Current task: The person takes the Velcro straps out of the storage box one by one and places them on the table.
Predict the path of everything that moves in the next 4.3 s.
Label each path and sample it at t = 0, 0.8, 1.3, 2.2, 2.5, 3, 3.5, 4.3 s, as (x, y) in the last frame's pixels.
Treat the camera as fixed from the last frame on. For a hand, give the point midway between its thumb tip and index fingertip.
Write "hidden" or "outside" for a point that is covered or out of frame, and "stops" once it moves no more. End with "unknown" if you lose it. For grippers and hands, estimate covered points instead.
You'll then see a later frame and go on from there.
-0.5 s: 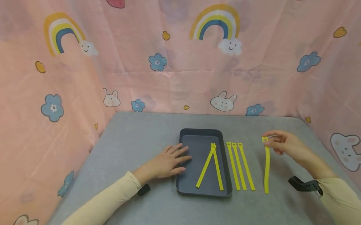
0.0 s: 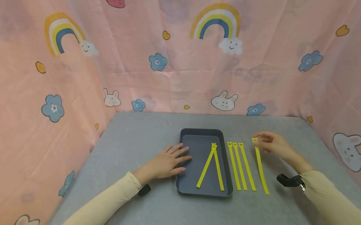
yellow Velcro strap: (260, 166) (255, 164) (254, 164) (253, 166) (249, 162) stops
right hand: (257, 139) (252, 141) (250, 142) (250, 143) (250, 138) (224, 138) (221, 140) (220, 140)

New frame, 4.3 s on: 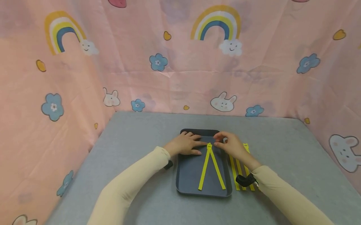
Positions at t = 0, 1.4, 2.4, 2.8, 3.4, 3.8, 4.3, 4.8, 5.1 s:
yellow Velcro strap: (205, 166) (203, 166) (203, 167) (203, 166) (204, 168) (204, 169) (205, 168) (210, 166) (216, 157)
right hand: (219, 141) (209, 144) (209, 145) (210, 146) (210, 146) (211, 146) (213, 143) (219, 140) (228, 134)

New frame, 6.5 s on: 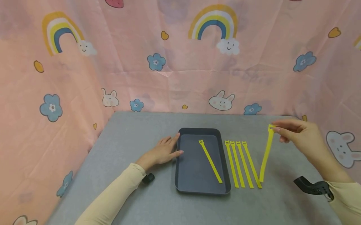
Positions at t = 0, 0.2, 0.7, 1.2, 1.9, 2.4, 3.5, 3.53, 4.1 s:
yellow Velcro strap: (267, 154) (269, 158) (270, 162) (263, 164) (259, 164) stops
right hand: (277, 126) (279, 130) (276, 136) (265, 137) (260, 139) (257, 140) (254, 141) (254, 141) (251, 133)

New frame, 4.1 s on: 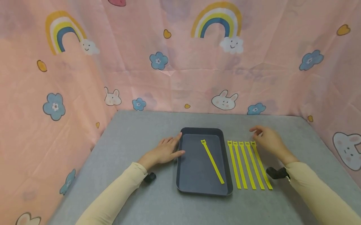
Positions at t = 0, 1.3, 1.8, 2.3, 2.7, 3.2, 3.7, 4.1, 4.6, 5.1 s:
yellow Velcro strap: (213, 162) (213, 161) (207, 161) (204, 160) (204, 160) (204, 160) (197, 162) stops
right hand: (254, 133) (209, 142) (205, 143) (200, 141) (200, 140) (196, 142) (197, 142) stops

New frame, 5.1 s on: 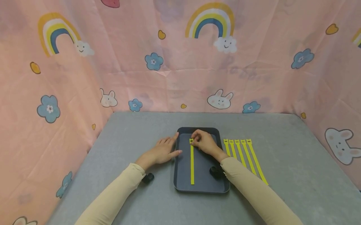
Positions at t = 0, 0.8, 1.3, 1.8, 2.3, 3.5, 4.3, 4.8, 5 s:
yellow Velcro strap: (192, 161) (191, 161) (190, 161) (191, 161) (190, 161) (210, 138) (267, 147) (282, 162) (279, 161)
right hand: (196, 140) (195, 139) (195, 141) (195, 142) (194, 140) (219, 118) (274, 122) (283, 136) (281, 136)

